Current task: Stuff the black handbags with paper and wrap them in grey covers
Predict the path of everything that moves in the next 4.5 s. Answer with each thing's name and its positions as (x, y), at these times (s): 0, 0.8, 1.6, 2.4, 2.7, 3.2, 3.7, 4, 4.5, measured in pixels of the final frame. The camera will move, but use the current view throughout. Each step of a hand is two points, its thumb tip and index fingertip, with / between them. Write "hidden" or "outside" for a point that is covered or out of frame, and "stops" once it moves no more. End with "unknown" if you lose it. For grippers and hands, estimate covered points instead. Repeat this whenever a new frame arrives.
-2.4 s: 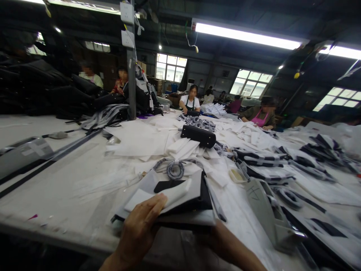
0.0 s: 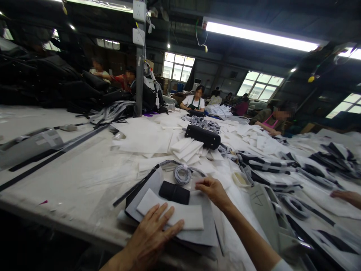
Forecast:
translucent wrapping strip: (196, 187) (189, 214) (191, 219) (192, 227) (190, 227) (192, 230) (191, 224) (190, 215) (191, 210)
left hand: (167, 231)/(182, 222) (175, 234)/(183, 222) (177, 238)/(191, 231) (179, 243)/(191, 235) (177, 237)/(188, 228) (186, 243)/(187, 239) (186, 241)/(188, 239) (189, 249)/(190, 233) (185, 227)/(187, 229)
right hand: (196, 185)/(196, 186) (199, 232)/(188, 232) (200, 255)/(187, 250) outside (199, 258)/(188, 259) outside (197, 269)/outside (192, 233)/(192, 243) (193, 227)/(197, 231)

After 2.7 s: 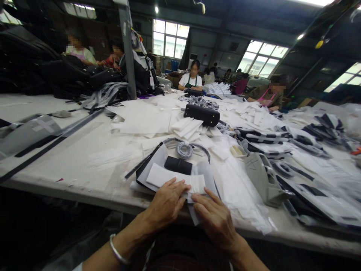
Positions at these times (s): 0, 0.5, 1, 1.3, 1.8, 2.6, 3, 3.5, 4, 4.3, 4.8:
translucent wrapping strip: (194, 187) (195, 189) (195, 185) (194, 179) (193, 174) (198, 176) (199, 176) (200, 177) (195, 177) stops
left hand: (184, 196)/(192, 188) (191, 199)/(192, 196) (191, 198)/(193, 197) (194, 202)/(195, 192) (189, 188)/(192, 189) (193, 197)/(198, 193) (190, 200)/(196, 192) stops
right hand: (203, 207)/(194, 208) (203, 227)/(192, 228) (202, 213)/(193, 217) (196, 192)/(196, 198) (196, 189)/(199, 191) (253, 169)/(255, 173) (276, 175)/(282, 186) (294, 185)/(295, 189) (269, 197)/(272, 205) (202, 189)/(203, 190) (196, 192)/(193, 183)

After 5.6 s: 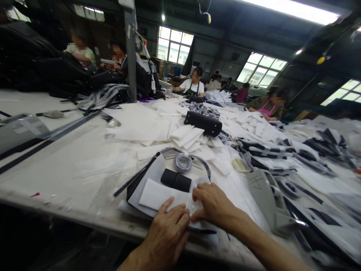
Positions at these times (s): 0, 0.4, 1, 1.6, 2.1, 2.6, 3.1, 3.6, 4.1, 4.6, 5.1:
white foam pad: (170, 199) (171, 198) (176, 198) (177, 198) (178, 197) (181, 198) (180, 199) (175, 200) (175, 202) (179, 203) (179, 205)
left hand: (183, 230)/(194, 219) (173, 216)/(184, 207) (159, 214)/(166, 195) (164, 169)/(159, 171) (161, 167)/(157, 165) (159, 184)/(163, 176) (152, 209)/(153, 209) (152, 209)/(155, 211) (150, 219)/(159, 209) (147, 228)/(158, 211) (144, 219)/(157, 208)
right hand: (194, 217)/(195, 205) (196, 222)/(183, 204) (168, 190)/(164, 182) (164, 190)/(162, 179) (156, 213)/(151, 191) (160, 215)/(157, 194) (157, 221)/(156, 199) (190, 189)/(194, 177) (187, 192)/(192, 191) (168, 221)/(162, 201) (176, 214)/(163, 202)

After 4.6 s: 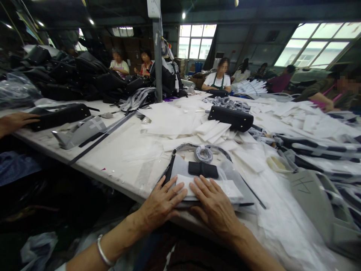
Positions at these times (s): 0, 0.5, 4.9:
left hand: (178, 204)/(187, 192) (176, 196)/(187, 190) (174, 197)/(184, 189)
right hand: (196, 203)/(190, 185) (203, 198)/(191, 186) (215, 173)/(209, 172)

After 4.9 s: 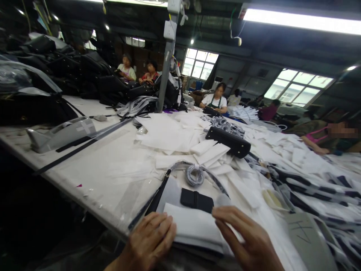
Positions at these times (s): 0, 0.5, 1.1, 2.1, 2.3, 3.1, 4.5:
black handbag with grey cover: (195, 218) (196, 226) (194, 226) (206, 221) (206, 222) (208, 220) (203, 220)
white foam pad: (197, 226) (199, 235) (198, 234) (213, 227) (214, 228) (213, 228) (209, 228)
left hand: (164, 241)/(176, 228) (165, 253)/(175, 241) (165, 251)/(177, 239) (187, 243)/(196, 230) (187, 246)/(196, 233) (180, 244)/(192, 232) (181, 243)/(191, 232)
right hand: (216, 212)/(209, 209) (192, 186)/(186, 181) (189, 188)/(186, 187) (186, 171)/(186, 169) (189, 171)/(184, 169) (190, 193)/(189, 193) (182, 186)/(183, 183)

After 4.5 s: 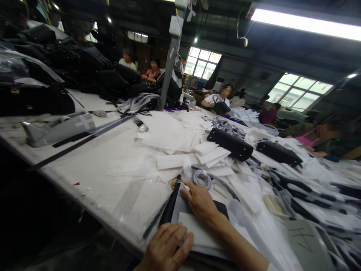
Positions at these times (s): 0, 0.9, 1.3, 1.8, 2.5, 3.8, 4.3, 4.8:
black handbag with grey cover: (206, 226) (205, 225) (209, 223) (213, 228) stops
white foam pad: (212, 235) (211, 233) (214, 231) (219, 234) stops
translucent wrapping strip: (187, 175) (188, 181) (192, 178) (187, 211) (190, 242) (192, 234) (191, 219) (192, 217)
left hand: (183, 249)/(193, 237) (183, 246)/(192, 236) (184, 247)/(194, 233) (184, 246)/(191, 235) (183, 244)/(193, 236) (180, 250)/(193, 241) (194, 252)/(193, 247) (184, 234)/(188, 242)
right hand: (184, 188)/(184, 185) (188, 171)/(193, 170) (195, 158)/(198, 162) (192, 227)/(184, 226) outside outside/(194, 270) (200, 241)/(192, 248) (192, 230)/(195, 239)

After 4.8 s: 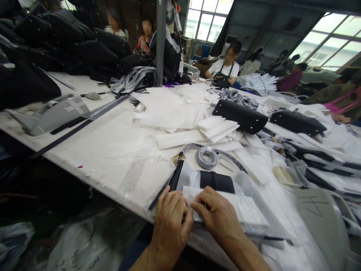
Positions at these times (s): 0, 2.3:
white foam pad: (223, 206) (214, 199)
left hand: (185, 207)/(189, 214) (185, 223)/(199, 212)
right hand: (194, 202)/(197, 210) outside

